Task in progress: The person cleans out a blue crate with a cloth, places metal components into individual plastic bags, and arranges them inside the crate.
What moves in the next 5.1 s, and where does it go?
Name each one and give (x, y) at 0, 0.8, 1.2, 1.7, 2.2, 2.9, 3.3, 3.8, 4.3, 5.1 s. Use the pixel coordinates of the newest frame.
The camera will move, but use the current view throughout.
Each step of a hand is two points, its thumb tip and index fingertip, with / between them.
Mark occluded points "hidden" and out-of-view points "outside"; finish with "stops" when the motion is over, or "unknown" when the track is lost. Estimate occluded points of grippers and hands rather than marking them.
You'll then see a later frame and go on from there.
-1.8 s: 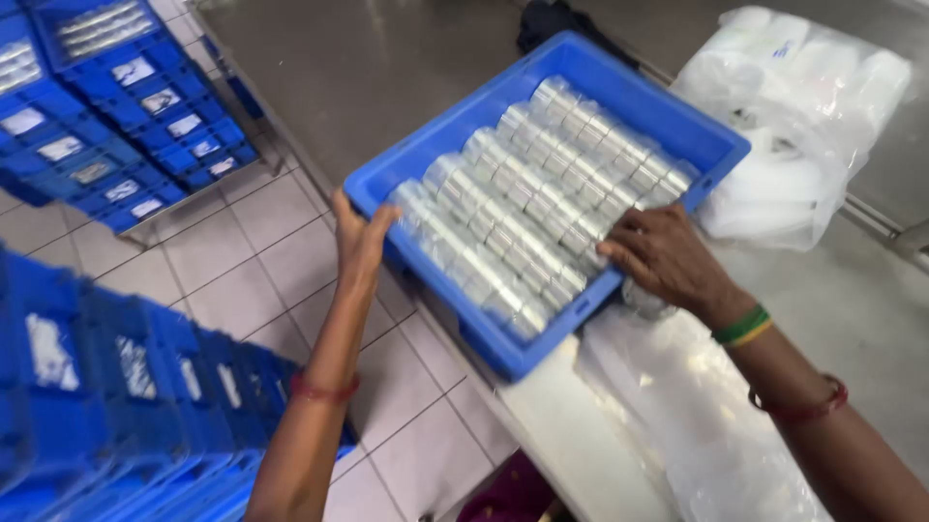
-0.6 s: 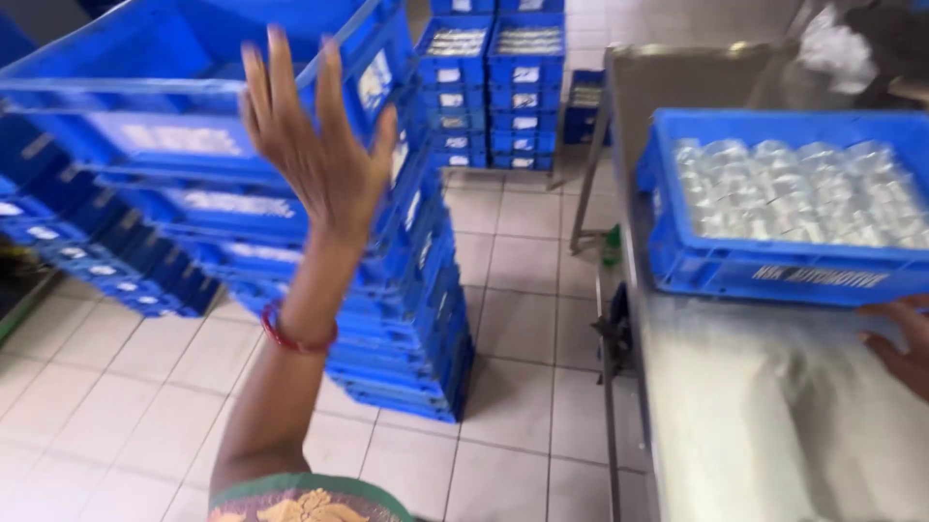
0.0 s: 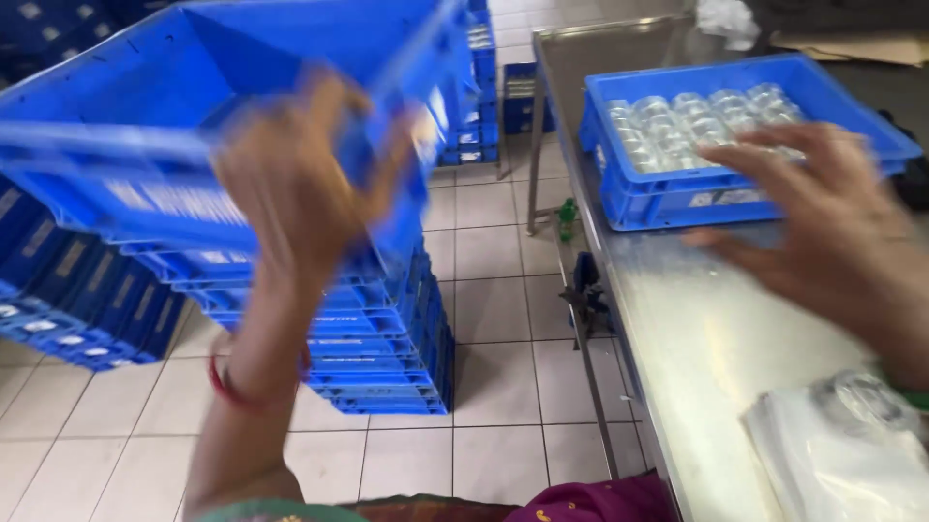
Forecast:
blue plastic crate: (239, 123) (599, 322) (631, 397) (901, 350) (887, 350) (840, 329) (788, 211) (750, 141) (750, 134) (730, 121)
left hand: (421, 118)/(353, 117) (287, 171)/(317, 173) (500, 290)/(518, 310) (543, 151)/(579, 148) (752, 249)/(705, 197) (717, 226)/(685, 166) (668, 133)/(648, 101) (723, 207)/(674, 132) (716, 193)/(687, 123) (714, 182)/(691, 115)
right hand: (693, 247)/(717, 150) (908, 386)/(834, 358) (886, 476)/(817, 450) outside outside outside (870, 261)/outside (782, 226)/(794, 179) (782, 207)/(794, 163) (780, 185)/(791, 144)

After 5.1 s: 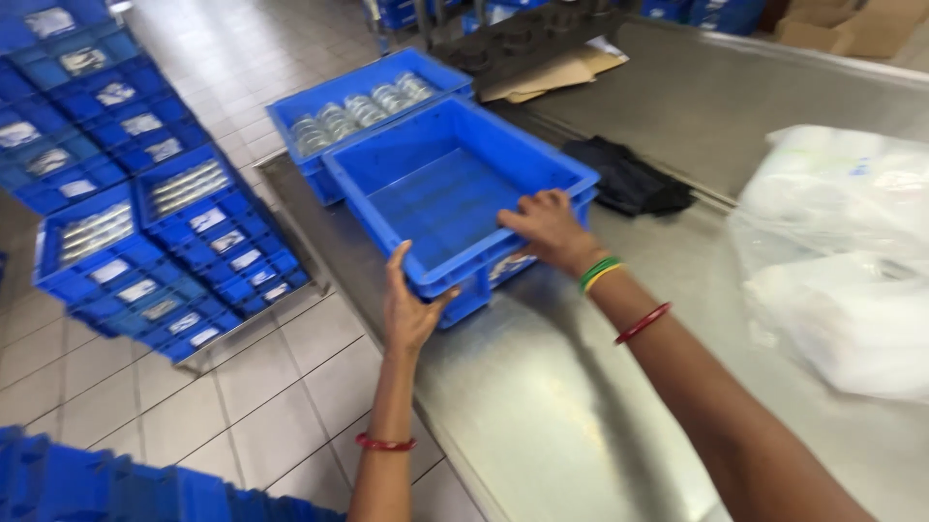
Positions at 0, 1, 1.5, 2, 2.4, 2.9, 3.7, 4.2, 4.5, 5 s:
blue plastic crate: (453, 203) (489, 226) (491, 247) (525, 309) (540, 374) (538, 364) (540, 376) (522, 340) (510, 330) (552, 265)
black cloth: (631, 177) (653, 185) (629, 325) (653, 280) (488, 341) (615, 326) outside (656, 513) outside outside
left hand: (462, 292)/(406, 242) (424, 342)/(422, 325) (449, 304)/(391, 283) (467, 446)/(391, 366) outside/(374, 462) outside/(370, 452) outside/(343, 438) (390, 384)/(363, 353) (390, 356)/(382, 333) (447, 324)/(412, 319)
right hand: (516, 258)/(501, 224) (657, 244)/(655, 240) (620, 372)/(614, 313) (665, 303)/(675, 272) (472, 338)/(473, 286) (607, 322)/(641, 284) outside/(556, 482) outside/(635, 488) outside outside

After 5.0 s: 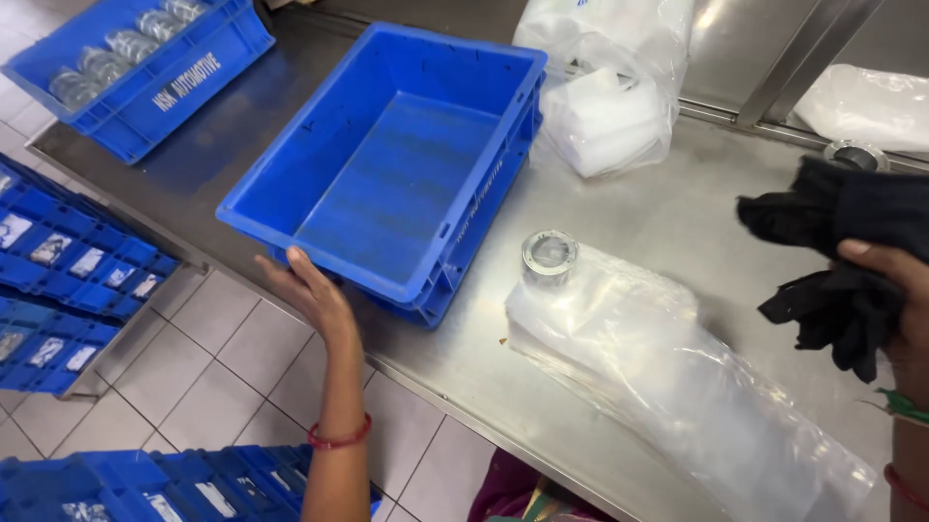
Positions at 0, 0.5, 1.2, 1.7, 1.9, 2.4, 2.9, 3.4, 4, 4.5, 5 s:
blue plastic crate: (392, 174) (411, 182) (411, 182) (377, 162) (373, 160) (369, 182) (419, 174) stops
black cloth: (835, 254) (864, 266) (774, 75) (699, 104) (709, 77) (718, 79) stops
bagged metal ring: hidden hidden outside outside outside outside outside (924, 359) outside outside outside
left hand: (296, 256)/(262, 264) (517, 352)/(515, 350) (337, 401)/(325, 386) (454, 278)/(432, 245) (445, 274)/(424, 240) (455, 297)/(419, 267) outside outside outside outside outside
right hand: (856, 264)/(843, 276) (878, 256)/(868, 260) (765, 49)/(804, 37) (706, 149)/(696, 140) (694, 152)/(701, 114) (785, 247)/(765, 236) outside outside outside outside outside

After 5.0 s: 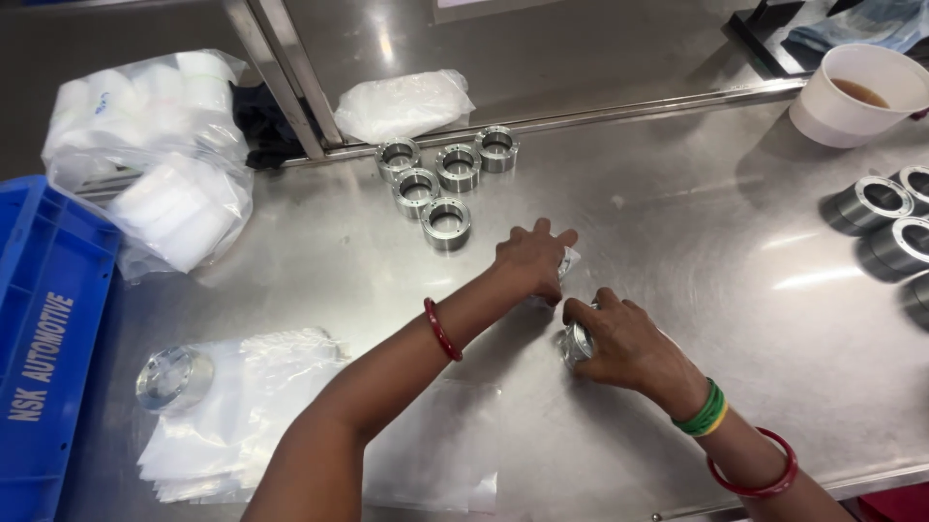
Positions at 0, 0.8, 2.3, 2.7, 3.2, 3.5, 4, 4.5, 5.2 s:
bagged metal ring: (560, 262) (514, 323) hidden outside outside outside hidden hidden hidden
bagged metal ring: (549, 290) (526, 325) outside outside stops
bagged metal ring: (578, 341) (550, 320) outside outside stops
bagged metal ring: (599, 326) (555, 326) hidden outside stops
shiny metal ring: (446, 223) (446, 223) (446, 223) (446, 223) (434, 228) (459, 258) (487, 340) (452, 427) (412, 410)
shiny metal ring: (415, 193) (415, 193) (415, 193) (415, 193) (391, 211) (406, 241) (418, 251) stops
shiny metal ring: (398, 158) (398, 158) (398, 158) (398, 158) (398, 158) (389, 197) (401, 211) stops
clear plastic bag: hidden hidden hidden hidden hidden hidden (395, 456) (393, 463) (433, 398)
left hand: (554, 304)/(569, 246) (506, 360)/(514, 299) (2, 485)/(28, 445) outside outside/(429, 509) (451, 467)/(446, 462) (454, 440)/(439, 437) (423, 413)/(422, 429) (418, 450)/(401, 387)
right hand: (577, 362)/(566, 319) (539, 368)/(528, 290) (6, 498)/outside (172, 273)/(172, 264) (352, 218)/(383, 167) (379, 261)/(408, 198) (464, 369)/(492, 300) (440, 427)/(479, 375) (454, 418)/(447, 399)

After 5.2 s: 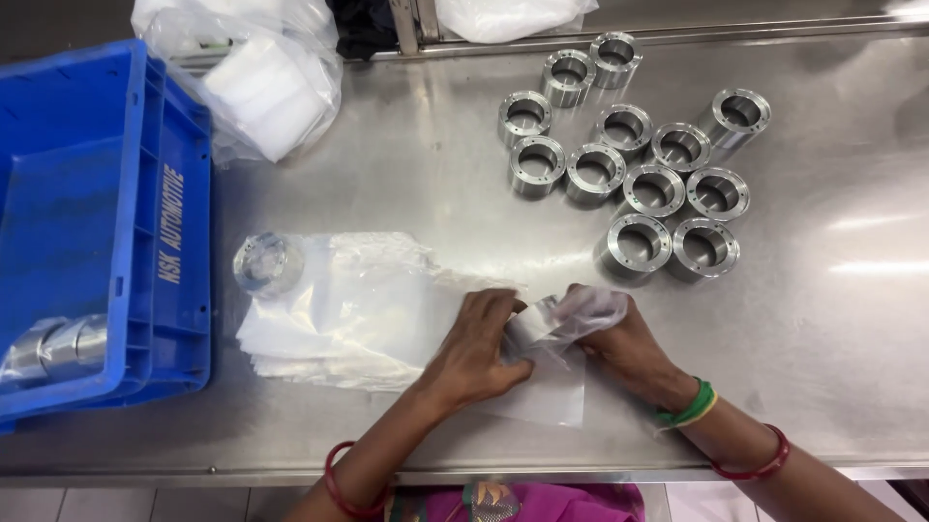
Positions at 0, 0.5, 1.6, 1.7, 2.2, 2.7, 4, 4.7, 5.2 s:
shiny metal ring: (534, 326) (552, 319) (437, 202) stops
shiny metal ring: (537, 165) (537, 165) (537, 165) (537, 165) (537, 165) (537, 165) (537, 165) (514, 171) (576, 338)
shiny metal ring: (636, 248) (636, 248) (641, 320) (642, 329) (583, 366) (599, 361) (608, 324) (472, 254) (472, 254)
clear plastic bag: (569, 316) (548, 323) (437, 202) stops
clear plastic bag: hidden hidden (486, 355) (486, 354) (528, 363) (542, 358) (602, 331) (472, 254) (472, 254)
clear plastic bag: hidden hidden hidden hidden hidden hidden hidden (438, 328) (458, 337)
left hand: (526, 364)/(516, 304) (586, 362)/(551, 317) (552, 380)/(540, 383) (548, 382)/(538, 388) (544, 371)/(534, 377) (547, 348)/(538, 355) (601, 395)/(574, 326) (494, 357)/(480, 354) (511, 346)/(506, 354)
right hand: (558, 341)/(553, 322) (558, 347)/(581, 279) (608, 367)/(606, 306) (613, 355)/(625, 299) (565, 374)/(588, 321) (583, 357)/(593, 320) (596, 329)/(643, 278) (483, 183)/(509, 144) (555, 367)/(556, 310)

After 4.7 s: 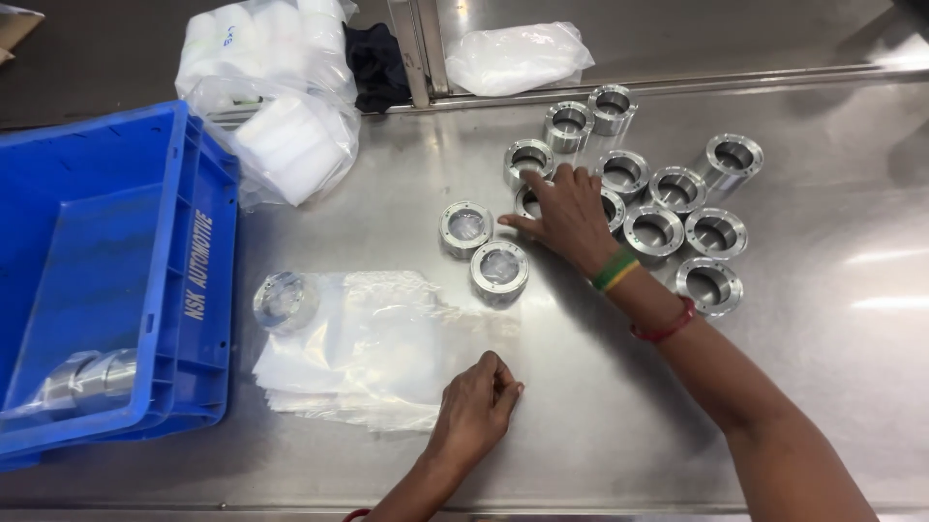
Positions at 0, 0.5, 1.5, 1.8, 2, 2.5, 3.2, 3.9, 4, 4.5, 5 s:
shiny metal ring: (534, 204) (593, 365) (546, 357) (556, 342) (571, 351) (552, 235) (517, 234) stops
shiny metal ring: (607, 212) (607, 212) (607, 212) (607, 212) (607, 212) (607, 212) (585, 349) (491, 352) (513, 365) (546, 349) (607, 315)
clear plastic bag: (464, 355) (480, 363) (576, 344) (559, 347) (569, 351) (552, 235) (517, 234) stops
clear plastic bag: hidden hidden hidden hidden hidden (492, 350) (509, 361) (516, 345) (534, 351) (559, 358) (621, 311)
left hand: (518, 385)/(504, 382) (534, 374)/(529, 383) (556, 405)/(535, 321) (569, 361)/(539, 331) (600, 387)/(564, 355) (527, 388)/(528, 375) (557, 392)/(542, 395) (581, 332)/(575, 348) (618, 349)/(611, 362) (556, 364)/(531, 344) (507, 390)/(479, 340)
right hand: (504, 217)/(528, 179) (579, 395)/(578, 338) (587, 359)/(576, 332) (584, 386)/(572, 351) (576, 388)/(591, 325) (555, 208)/(566, 201) (580, 384)/(576, 311) (549, 390)/(559, 331) (575, 353)/(574, 322) (591, 379)/(562, 366) (609, 298)/(640, 255)

